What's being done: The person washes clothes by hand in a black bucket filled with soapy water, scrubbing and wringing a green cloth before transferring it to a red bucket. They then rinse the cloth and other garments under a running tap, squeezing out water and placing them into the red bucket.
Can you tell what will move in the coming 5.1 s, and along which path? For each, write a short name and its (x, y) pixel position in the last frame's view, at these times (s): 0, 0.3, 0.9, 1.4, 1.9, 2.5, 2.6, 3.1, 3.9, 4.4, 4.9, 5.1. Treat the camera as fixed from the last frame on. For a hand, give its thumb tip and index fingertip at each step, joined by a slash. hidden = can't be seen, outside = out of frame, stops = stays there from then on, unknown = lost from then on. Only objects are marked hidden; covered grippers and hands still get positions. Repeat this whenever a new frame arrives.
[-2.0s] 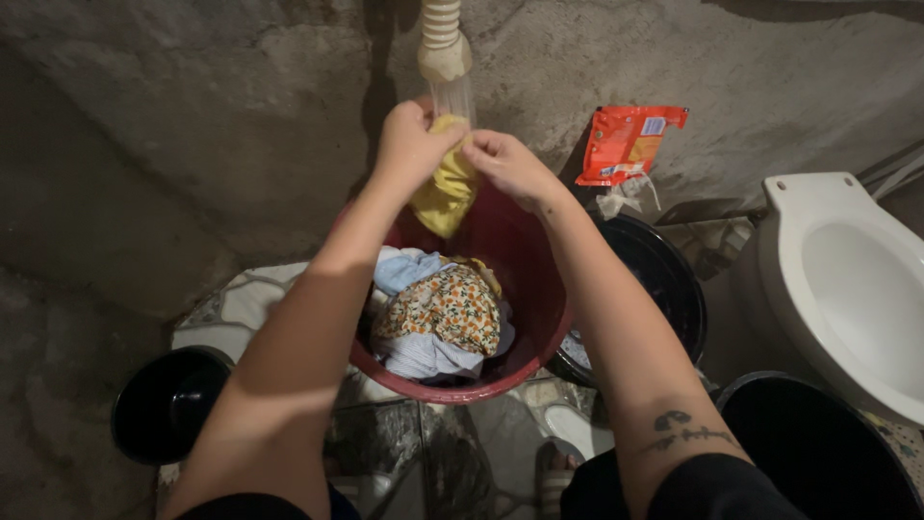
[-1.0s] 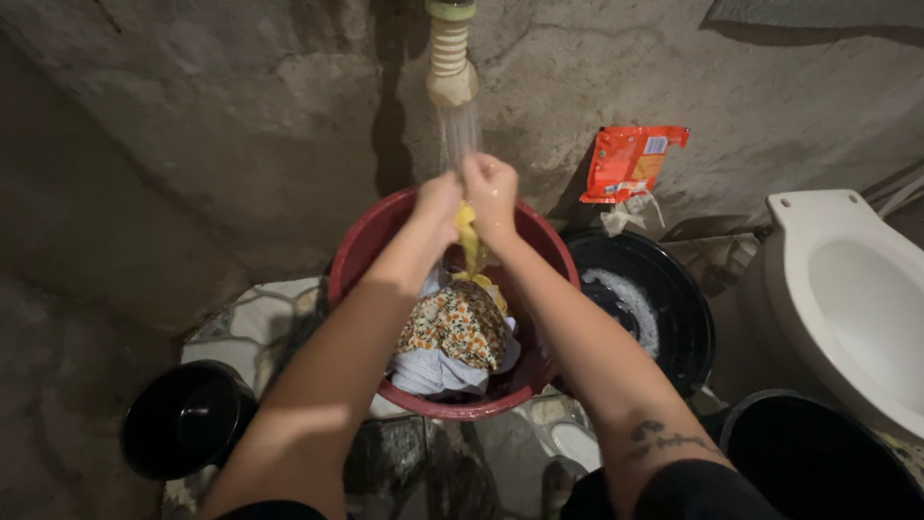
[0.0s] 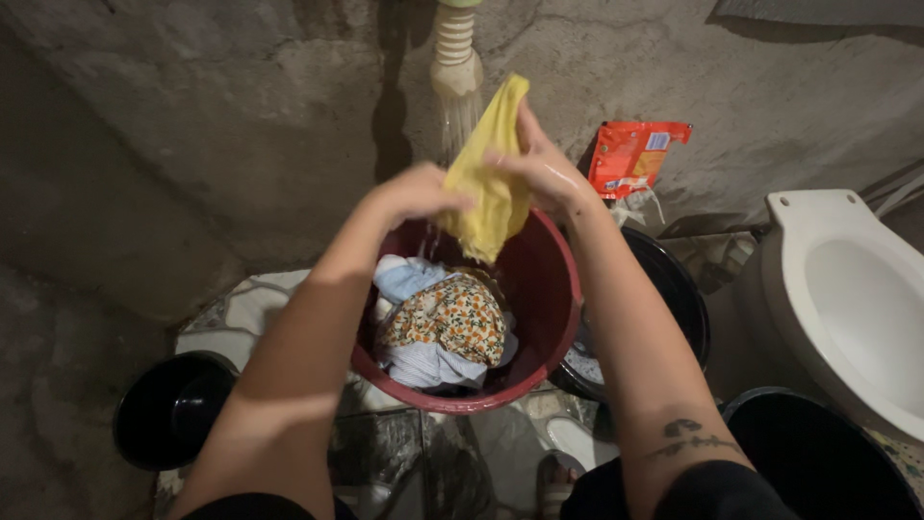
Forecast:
small yellow cloth: (488, 176) (457, 194) (456, 228) (456, 219) (449, 222) (443, 217) (449, 213) (470, 177) (472, 163) (692, 306) (804, 430) (805, 439)
left hand: (475, 198)/(467, 200) (421, 135)/(433, 147) (468, 161)/(472, 167) (471, 186)/(472, 176) (442, 148)/(462, 161) (484, 149)/(487, 162) (484, 134)/(487, 147) (431, 167)/(448, 177) (448, 181)/(469, 178) (636, 267)/(644, 282) (731, 384)/(733, 399) (731, 393)/(731, 408)
right hand: (489, 160)/(509, 94) (506, 142)/(490, 136) (470, 164)/(477, 162) (477, 161)/(469, 171) (431, 160)/(449, 171) (475, 156)/(473, 126) (449, 192)/(449, 153) (466, 151)/(472, 140) (456, 157)/(458, 160) (653, 270)/(665, 261) (778, 402)/(770, 374) (773, 403)/(761, 397)

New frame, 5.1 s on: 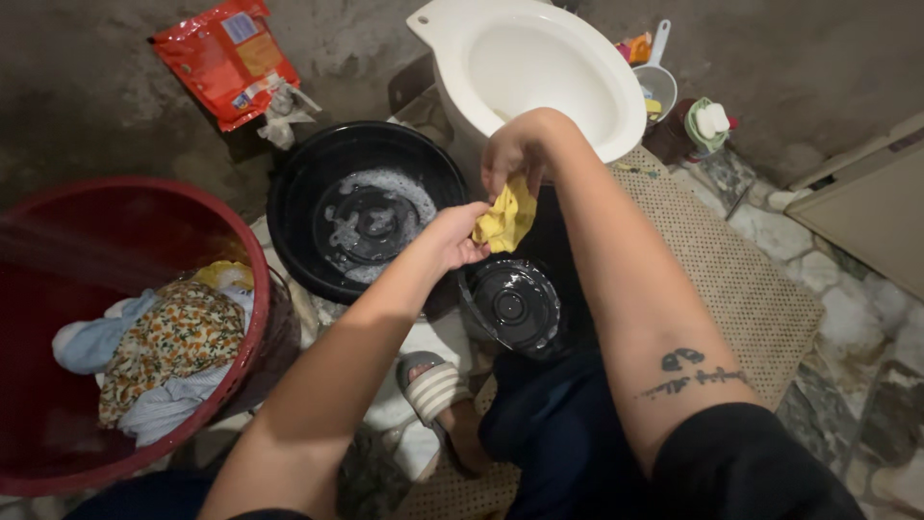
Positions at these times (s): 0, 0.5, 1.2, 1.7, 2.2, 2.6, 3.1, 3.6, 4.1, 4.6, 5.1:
small yellow cloth: (505, 217) (494, 222) (479, 297) hidden hidden hidden hidden hidden hidden hidden hidden
floral patterned cloth: (176, 339) (176, 339) (176, 339) (176, 322) outside outside outside outside (71, 276) outside outside
left hand: (487, 206)/(498, 217) (471, 212)/(479, 222) (259, 221)/(255, 226) (161, 345)/(129, 332) outside outside outside outside (50, 176)/(72, 173) outside outside/(11, 202)
right hand: (492, 199)/(491, 197) (475, 204)/(478, 208) (260, 195)/(247, 190) (227, 314)/(212, 300) outside outside outside outside outside (47, 179)/(44, 155) outside

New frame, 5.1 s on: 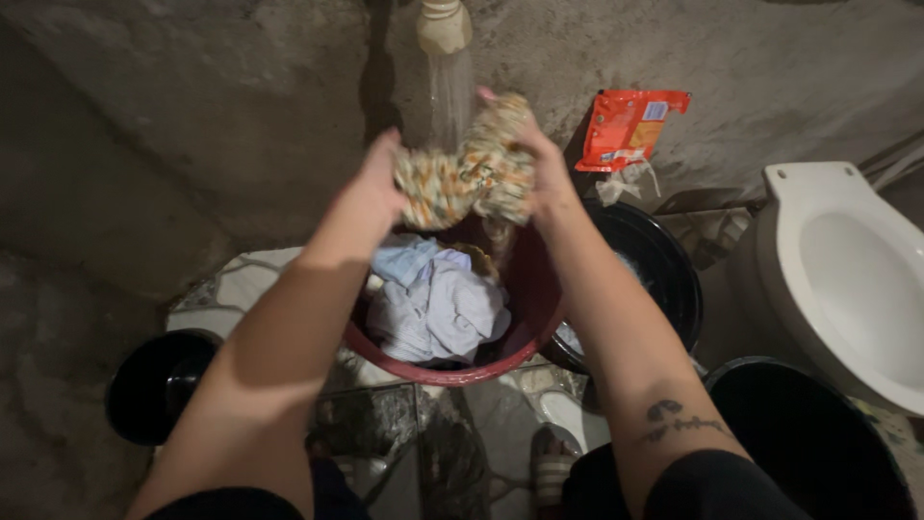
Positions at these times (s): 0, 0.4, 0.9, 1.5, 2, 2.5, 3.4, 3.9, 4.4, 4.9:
floral patterned cloth: (465, 173) (458, 203) (448, 191) (473, 177) (441, 214) (432, 190) (460, 169) (439, 154) (464, 152) (447, 172)
left hand: (400, 126)/(432, 138) (448, 151)/(462, 156) (462, 135)/(462, 140) (447, 200)/(433, 185) (441, 147)/(453, 154) (431, 92)/(436, 101) (426, 141)/(462, 143) (392, 116)/(414, 114) (467, 120)/(458, 133) (443, 131)/(423, 125)
right hand: (518, 138)/(491, 107) (446, 152)/(452, 159) (473, 181)/(465, 123) (486, 86)/(492, 80) (449, 128)/(454, 142) (459, 135)/(498, 91) (482, 118)/(465, 111) (479, 138)/(461, 113) (468, 143)/(449, 140) (471, 157)/(461, 147)

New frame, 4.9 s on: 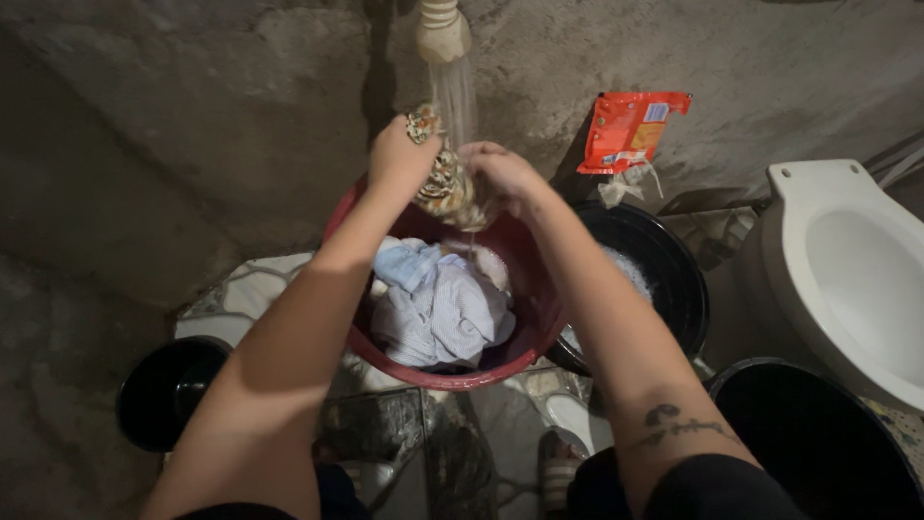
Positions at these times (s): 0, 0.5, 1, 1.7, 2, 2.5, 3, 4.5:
floral patterned cloth: (443, 176) (453, 200) (449, 180) (446, 218) (449, 175) (442, 161) (459, 168) (484, 177)
left hand: (439, 136)/(419, 130) (463, 162)/(431, 136) (430, 120)/(455, 130) (460, 168)/(445, 162) (456, 106)/(462, 105) (364, 79)/(393, 82) (436, 147)/(472, 162) (506, 160)/(496, 150)
right hand: (468, 162)/(457, 151) (476, 123)/(472, 126) (478, 106)/(478, 107) (485, 211)/(489, 194) (437, 185)/(452, 110) (485, 161)/(455, 160) (483, 127)/(459, 124) (484, 157)/(466, 157)

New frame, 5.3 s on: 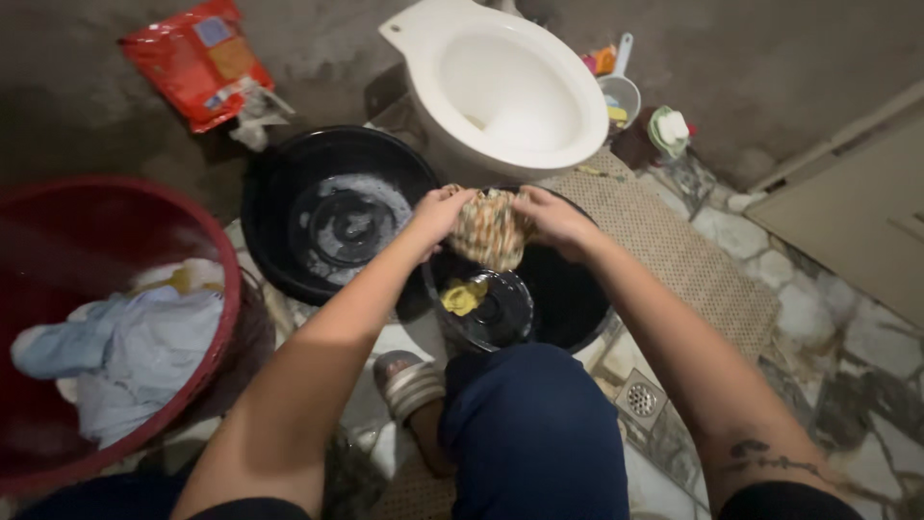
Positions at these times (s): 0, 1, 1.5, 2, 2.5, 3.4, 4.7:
floral patterned cloth: (488, 228) (340, 237) stops
large black bucket: (520, 274) (477, 224) (367, 209) (323, 233) (286, 241) stops
light grey striped garment: (147, 361) (147, 361) (147, 361) (147, 361) (141, 344) outside outside
left hand: (469, 191)/(464, 199) (353, 203)/(355, 191) (251, 197)/(245, 172) (198, 248)/(209, 232) (102, 315)/(104, 314) outside outside
right hand: (515, 202)/(514, 197) (567, 179)/(570, 157) (468, 170)/(473, 142) (368, 185)/(355, 154) (199, 317)/(202, 295) outside outside

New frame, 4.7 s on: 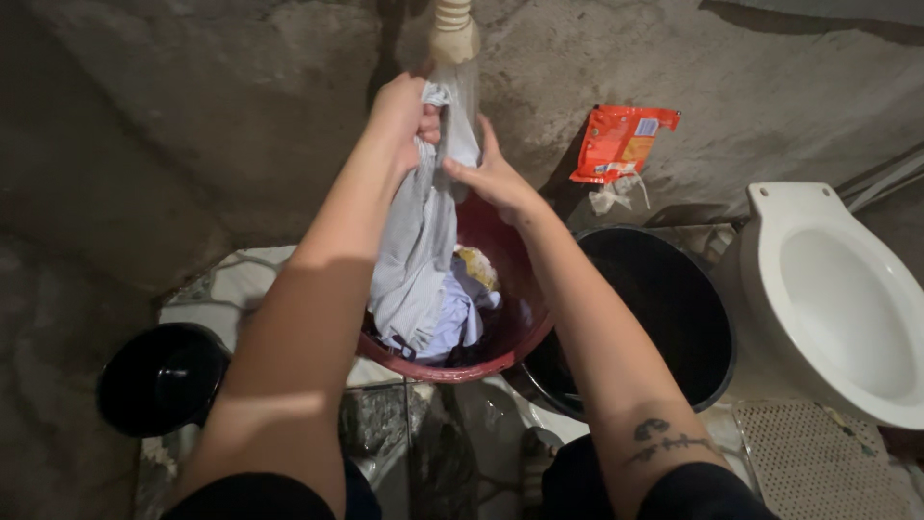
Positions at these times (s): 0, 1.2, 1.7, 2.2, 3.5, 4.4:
light grey striped garment: (422, 224) (488, 171) (429, 195) (450, 207) (459, 210) (468, 182)
left hand: (428, 83)/(425, 82) (465, 121)/(464, 131) (454, 113)/(454, 117) (469, 145)/(463, 165) (457, 130)/(461, 145) (440, 217)/(435, 211)
right hand: (442, 162)/(481, 116) (582, 40)/(520, 63) (452, 140)/(443, 132) (479, 113)/(472, 122) (487, 193)/(474, 163) (495, 118)/(494, 118)

